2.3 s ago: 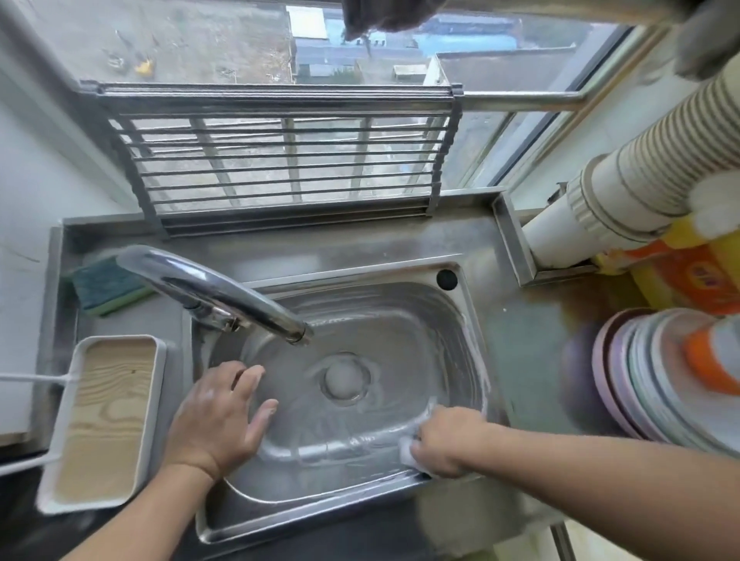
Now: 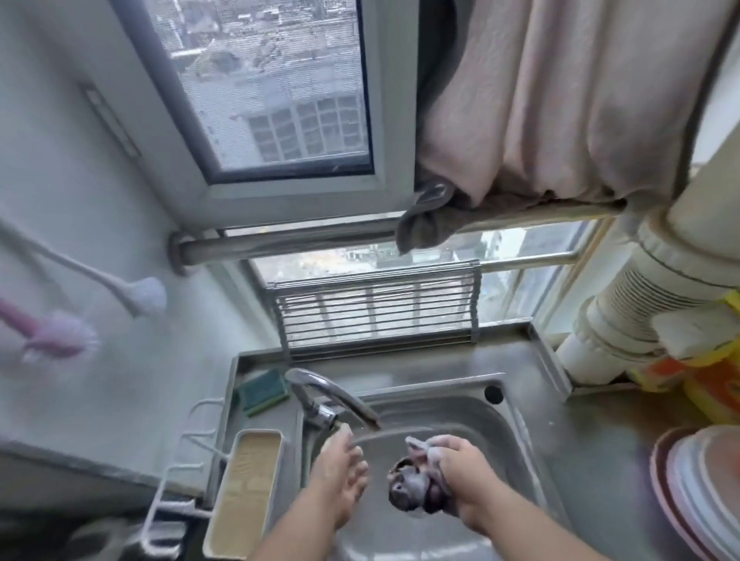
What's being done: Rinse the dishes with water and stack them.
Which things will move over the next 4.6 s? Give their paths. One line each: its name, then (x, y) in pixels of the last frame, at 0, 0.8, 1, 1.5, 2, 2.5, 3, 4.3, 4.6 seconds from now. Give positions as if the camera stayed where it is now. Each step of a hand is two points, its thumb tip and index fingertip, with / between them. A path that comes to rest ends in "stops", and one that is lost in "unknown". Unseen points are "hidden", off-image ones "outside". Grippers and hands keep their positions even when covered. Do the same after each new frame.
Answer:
red and gray dishcloth: (416, 482) (401, 453) (416, 444) (423, 508) (430, 499) (437, 491) (443, 482) (470, 490) (464, 428)
left hand: (352, 438)/(366, 451) (371, 427)/(390, 431) (418, 433)/(421, 427) (424, 442)/(409, 433) (409, 450)/(415, 455) (411, 442)/(427, 461) (446, 489)/(441, 461) (447, 426)/(469, 457) (477, 467)/(466, 430)
right hand: (406, 458)/(422, 449) (400, 421)/(394, 431) (416, 448)/(407, 451) (426, 433)/(399, 461) (408, 444)/(398, 459) (411, 444)/(404, 467) (447, 491)/(435, 470) (469, 452)/(462, 451) (448, 385)/(437, 392)

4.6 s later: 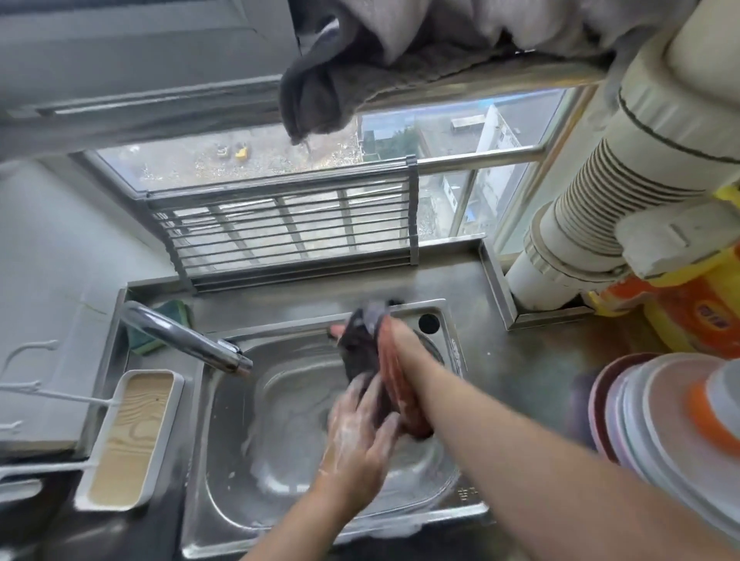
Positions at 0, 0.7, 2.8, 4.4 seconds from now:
red and gray dishcloth: (379, 364) (418, 524) (265, 359) (410, 362)
left hand: (387, 408)/(382, 367) (295, 439)/(308, 419) (241, 429)/(234, 418) (242, 428)/(238, 420)
right hand: (364, 315)/(350, 324) (418, 508)/(429, 509) (288, 348)/(286, 339) (414, 384)/(410, 369)

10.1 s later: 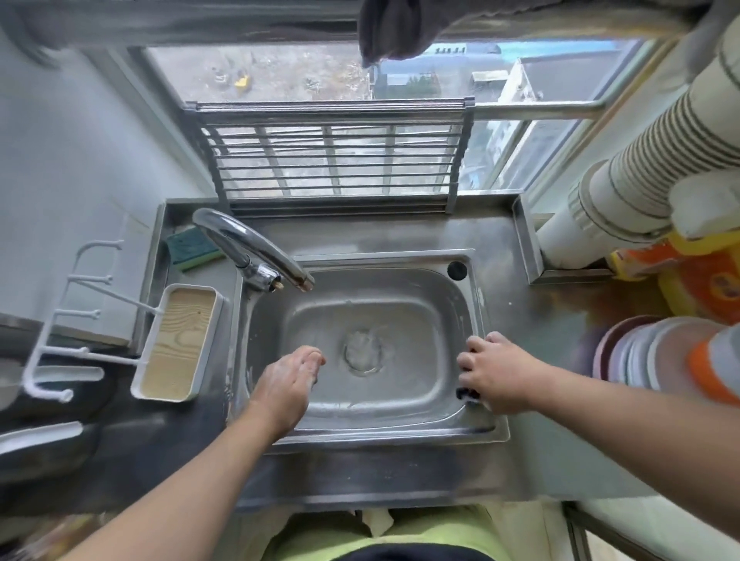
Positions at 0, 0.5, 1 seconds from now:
red and gray dishcloth: (469, 391) (252, 435) (276, 322)
left hand: (312, 356)/(322, 369) (220, 375)/(236, 371) (249, 388)/(249, 372)
right hand: (471, 399)/(478, 388) (249, 436)/(238, 423) (275, 321)/(271, 315)

